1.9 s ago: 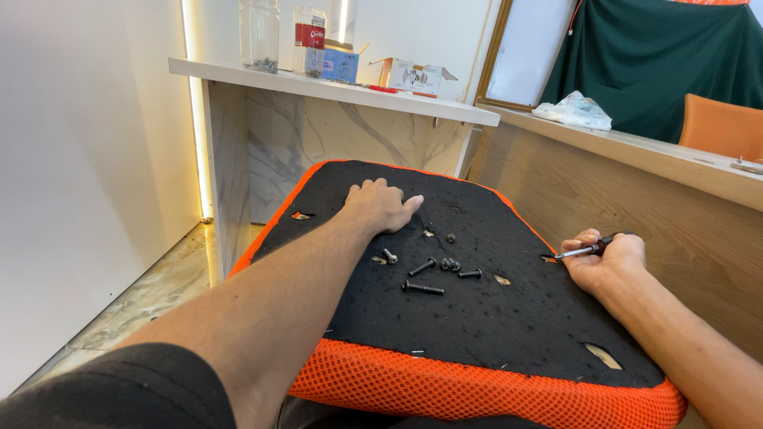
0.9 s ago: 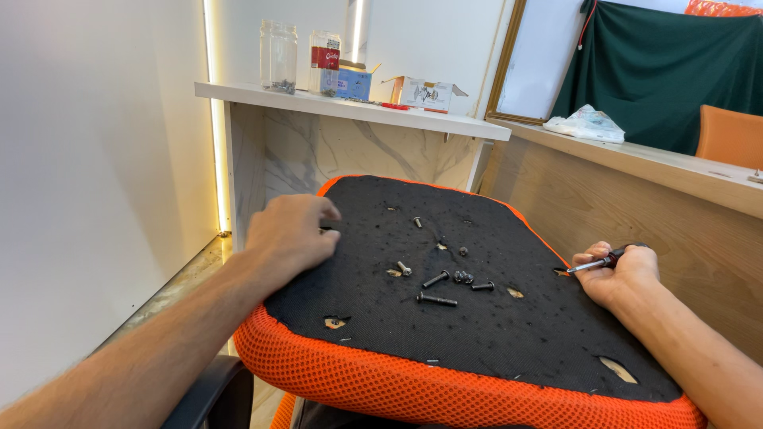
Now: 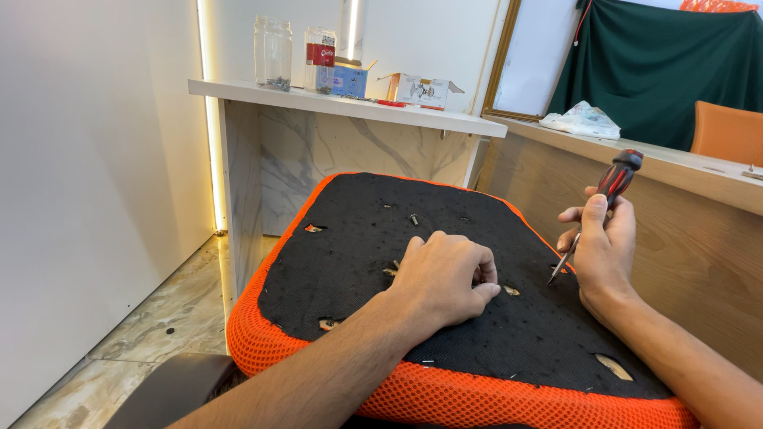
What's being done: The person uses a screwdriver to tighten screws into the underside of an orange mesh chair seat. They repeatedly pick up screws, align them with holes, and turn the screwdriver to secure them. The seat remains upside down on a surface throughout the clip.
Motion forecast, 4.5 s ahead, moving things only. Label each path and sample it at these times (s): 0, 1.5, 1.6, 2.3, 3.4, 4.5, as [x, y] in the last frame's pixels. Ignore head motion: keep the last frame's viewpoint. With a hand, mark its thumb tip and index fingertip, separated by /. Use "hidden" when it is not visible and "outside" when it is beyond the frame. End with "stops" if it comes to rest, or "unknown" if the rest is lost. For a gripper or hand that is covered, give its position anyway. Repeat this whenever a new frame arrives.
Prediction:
red and black screwdriver: [600, 209] [593, 233] stops
left hand: [490, 294]/[486, 290] [517, 282]/[505, 251] [524, 293]/[511, 267] [527, 278]/[504, 272] [515, 324]/[497, 304] [492, 265]/[489, 271]
right hand: [598, 194]/[590, 192] [600, 217]/[583, 226] [601, 217]/[584, 226] stops

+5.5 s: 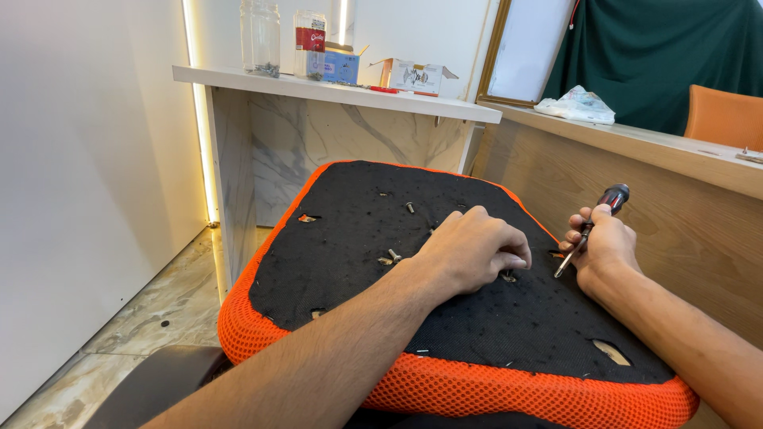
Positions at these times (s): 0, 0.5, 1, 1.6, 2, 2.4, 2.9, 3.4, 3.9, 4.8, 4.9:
red and black screwdriver: [594, 224] [581, 211] [576, 194] [586, 193] [595, 185] [579, 188] [552, 185] [538, 189] [541, 190] [549, 193] [546, 195]
left hand: [521, 267]/[521, 266] [517, 280]/[523, 263] [516, 282]/[515, 243] [517, 283]/[517, 256] [517, 280]/[516, 265] [523, 282]/[508, 270] [518, 279]/[501, 268] [518, 282]/[500, 271] stops
right hand: [602, 206]/[587, 215] [592, 196]/[577, 191] [582, 177]/[572, 166] [602, 177]/[589, 164] [595, 177]/[590, 158] [598, 175]/[556, 174] [560, 180]/[535, 176] [534, 188]/[522, 181] [546, 178]/[527, 183] [581, 161]/[522, 170] [570, 178]/[522, 179]

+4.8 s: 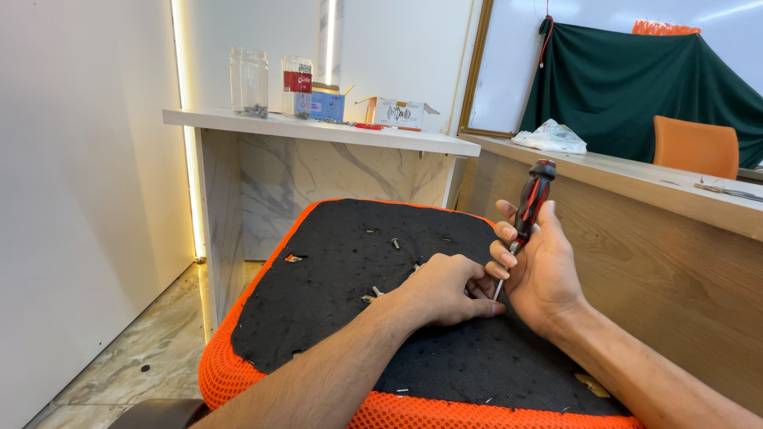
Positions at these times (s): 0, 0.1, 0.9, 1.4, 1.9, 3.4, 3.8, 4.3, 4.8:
left hand: [499, 314]/[486, 302] [499, 314]/[486, 303] [489, 315]/[486, 303] [479, 296]/[473, 287] [479, 298]/[473, 288] [489, 307]/[481, 293] stops
right hand: [550, 194]/[497, 202] [542, 209]/[499, 210] [553, 199]/[492, 200] [536, 207]/[496, 213] [526, 208]/[507, 211] [551, 190]/[511, 199] [518, 190]/[509, 202] [522, 193]/[499, 200] [541, 200]/[498, 200]

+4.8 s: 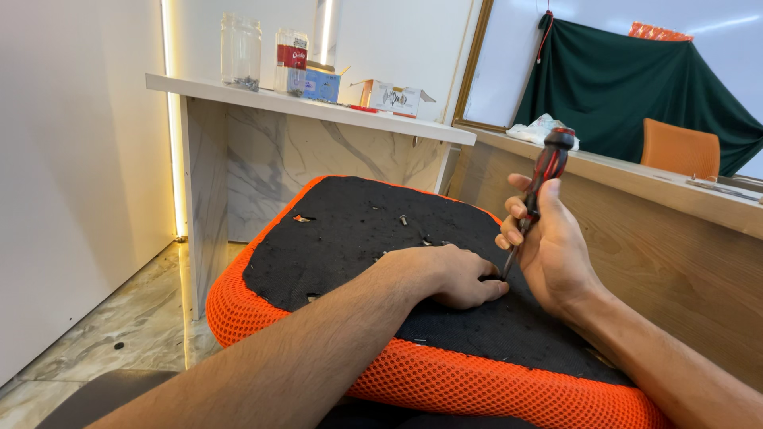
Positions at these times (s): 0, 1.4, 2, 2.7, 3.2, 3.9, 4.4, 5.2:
left hand: [502, 288]/[492, 280] [499, 289]/[487, 281] [498, 288]/[486, 279] [500, 287]/[486, 272] [499, 288]/[488, 276] [501, 283]/[462, 266] [501, 285]/[466, 272] [500, 284]/[467, 273]
right hand: [558, 179]/[512, 180] [551, 176]/[520, 185] [556, 184]/[504, 188] [524, 186]/[503, 190] [544, 185]/[515, 188] [535, 182]/[522, 188] [532, 183]/[522, 192] [546, 183]/[511, 189]

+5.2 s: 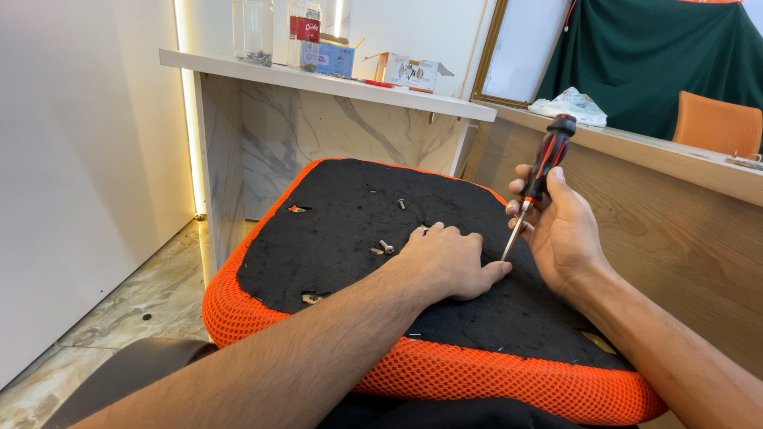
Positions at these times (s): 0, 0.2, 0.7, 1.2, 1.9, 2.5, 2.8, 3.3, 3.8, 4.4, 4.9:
red and black screwdriver: [536, 184] [542, 184] [547, 188] [553, 186] [542, 181] [541, 181] [536, 179] [539, 180] [541, 180] [554, 188] [547, 185]
right hand: [559, 165]/[522, 172] [547, 167]/[528, 179] [555, 171]/[533, 177] [567, 157]/[532, 165] [557, 160]/[530, 172] [549, 168]/[535, 175] [549, 161]/[521, 169] [557, 161]/[526, 169] [554, 159]/[529, 169] [566, 165]/[540, 174] [571, 165]/[528, 175]

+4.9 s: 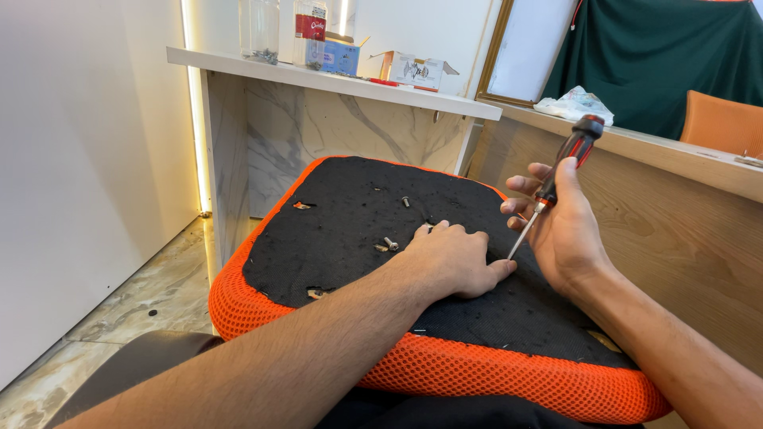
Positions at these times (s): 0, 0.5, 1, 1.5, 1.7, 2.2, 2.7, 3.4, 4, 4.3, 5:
red and black screwdriver: [553, 182] [558, 187] [561, 189] [553, 193] [547, 185] [549, 184] [547, 186] [567, 192] [557, 191] [548, 187] [558, 196]
left hand: [512, 269]/[477, 256] [512, 269]/[478, 257] [512, 269]/[478, 257] [514, 272]/[479, 257] [514, 272]/[479, 255] [512, 271]/[478, 255] [509, 272]/[475, 256] [511, 272]/[477, 256] [502, 269]/[499, 265] stops
right hand: [577, 162]/[533, 172] [573, 162]/[538, 178] [577, 162]/[541, 175] [589, 166]/[540, 174] [571, 163]/[537, 170] [564, 164]/[540, 170] [571, 167]/[534, 174] [565, 170]/[544, 182] [579, 168]/[540, 175] [561, 164]/[541, 172] [587, 171]/[543, 178]

